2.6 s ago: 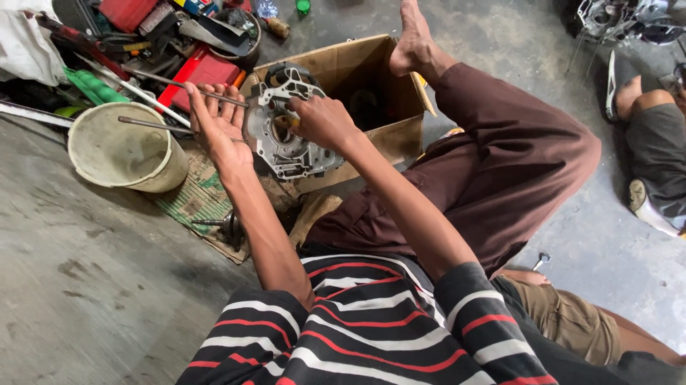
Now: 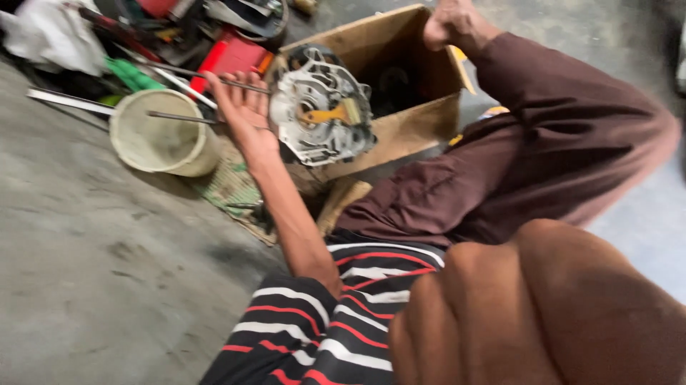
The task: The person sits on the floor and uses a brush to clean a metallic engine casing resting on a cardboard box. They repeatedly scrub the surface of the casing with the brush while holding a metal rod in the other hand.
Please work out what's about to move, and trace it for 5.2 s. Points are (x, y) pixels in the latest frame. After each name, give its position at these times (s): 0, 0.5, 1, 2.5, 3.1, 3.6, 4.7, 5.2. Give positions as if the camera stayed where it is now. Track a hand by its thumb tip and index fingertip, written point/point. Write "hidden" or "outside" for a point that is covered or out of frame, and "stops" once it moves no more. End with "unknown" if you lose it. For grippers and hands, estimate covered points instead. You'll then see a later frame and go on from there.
silver engine casing with long studs: (319, 113) (326, 107) (329, 104) (331, 101) (328, 112) (327, 111) (334, 111) (326, 110)
paintbrush with yellow handle: (336, 113) (336, 113) (336, 113) (336, 113) (336, 113) (345, 118) (386, 109) (387, 112)
left hand: (208, 81)/(227, 76) (215, 75)/(234, 73) (216, 69)/(238, 71) (235, 77)/(241, 63) (226, 75)/(246, 77) (231, 76)/(251, 82) (229, 74)/(253, 76) (223, 77)/(243, 83)
right hand: (443, 13)/(459, 21) (445, 19)/outside outside unknown

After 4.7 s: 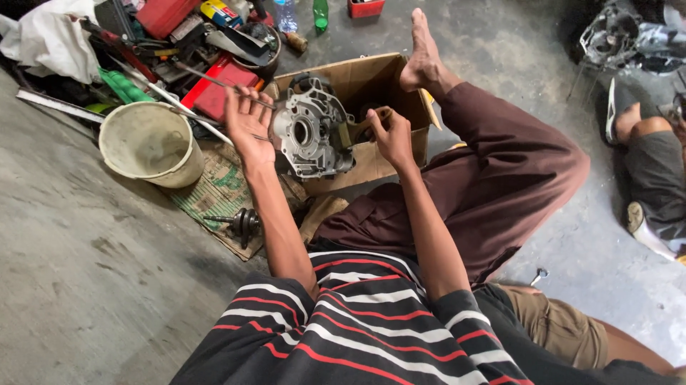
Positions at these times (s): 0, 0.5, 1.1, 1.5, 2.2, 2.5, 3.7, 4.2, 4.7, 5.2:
paintbrush with yellow handle: (356, 130) (356, 133) (360, 137) (359, 142) (355, 141) (357, 145) stops
left hand: (227, 91)/(246, 95) (220, 93)/(236, 100) (232, 91)/(247, 97) (218, 100)/(234, 104) (222, 98)/(237, 99) (230, 93)/(247, 95) stops
right hand: (369, 112)/(368, 118) (368, 113)/(366, 118) (369, 116)/(374, 135) (367, 119)/(372, 137) (368, 116)/(371, 135) (368, 117)/(372, 136) (371, 121)/(376, 138) stops

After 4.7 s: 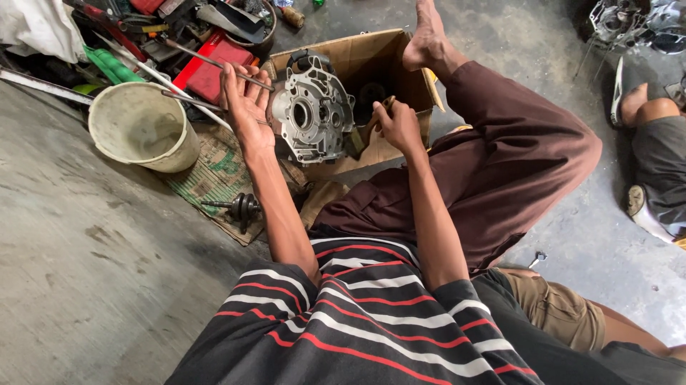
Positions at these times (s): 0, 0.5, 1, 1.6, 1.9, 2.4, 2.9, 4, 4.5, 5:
right hand: (373, 104)/(379, 125) (376, 103)/(378, 124) (376, 104)/(377, 123) (367, 99)/(369, 122) (373, 101)/(374, 121) (369, 101)/(368, 123) (372, 104)/(371, 122) (370, 107)/(374, 125) (372, 104)/(380, 121) (381, 102)/(377, 108)

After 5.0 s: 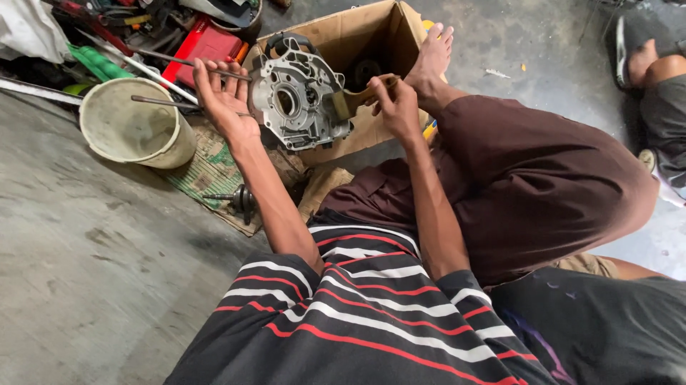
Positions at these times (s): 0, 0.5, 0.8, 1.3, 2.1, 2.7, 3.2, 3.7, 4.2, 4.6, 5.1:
paintbrush with yellow handle: (355, 101) (353, 98) (356, 95) (357, 108) (361, 103) (351, 94) (356, 106) (357, 107) (354, 104) (352, 105) (356, 120)
left hand: (198, 66)/(214, 65) (206, 56)/(224, 57) (213, 51)/(229, 57) (209, 60)/(225, 66) (217, 52)/(232, 58) (213, 53)/(230, 52) (215, 54)/(231, 49) (211, 57)/(227, 53) stops
right hand: (373, 79)/(370, 86) (374, 81)/(369, 87) (371, 80)/(368, 85) (374, 105)/(379, 111) (371, 102)/(386, 116) (366, 95)/(381, 110) (367, 105)/(388, 121) (359, 105)/(380, 117) (358, 102)/(390, 111) (359, 104)/(382, 120) (361, 120)/(393, 119)

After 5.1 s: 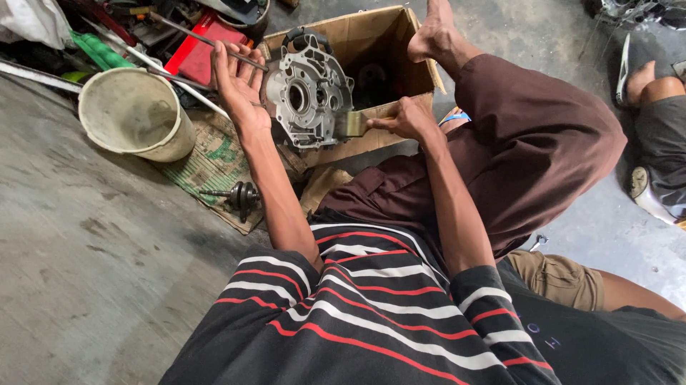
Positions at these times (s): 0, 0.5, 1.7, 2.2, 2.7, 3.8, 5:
paintbrush with yellow handle: (360, 124) (358, 121) (361, 119) (378, 77) (375, 94) (382, 79) (373, 108)
left hand: (219, 51)/(237, 51) (218, 52)/(236, 54) (233, 48)/(248, 49) (239, 47)/(253, 49) stops
right hand: (365, 124)/(397, 125) (365, 119)/(402, 118) (370, 117)/(396, 129) (383, 90)/(402, 109) (383, 98)/(401, 115) (390, 83)/(405, 110) (382, 108)/(402, 127)

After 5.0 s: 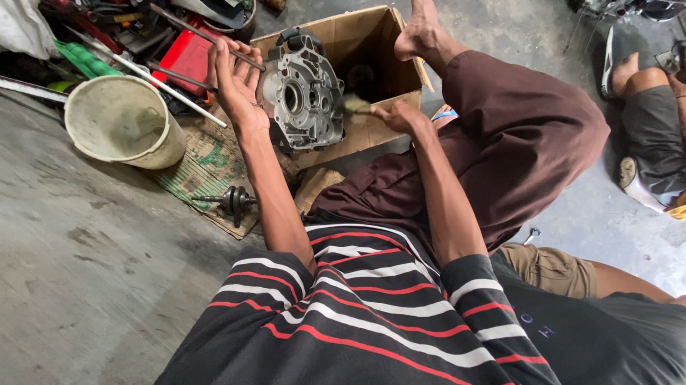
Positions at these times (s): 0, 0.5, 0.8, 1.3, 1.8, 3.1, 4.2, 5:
paintbrush with yellow handle: (361, 107) (359, 115) (358, 130) (361, 150) (391, 54) (348, 69) (357, 76) (361, 88)
left hand: (223, 47)/(236, 51) (226, 44)/(242, 47) (229, 43)/(245, 45) (231, 44)/(244, 44) (201, 60)/(214, 61) (196, 27)/(222, 41) (209, 48)/(236, 61) (235, 42)/(253, 57)
right hand: (370, 107)/(391, 124) (368, 115)/(396, 128) (368, 124)/(393, 139) (365, 144)/(398, 145) (397, 68)/(410, 98) (360, 94)/(369, 89) (373, 85)/(386, 95) (375, 93)/(397, 109)

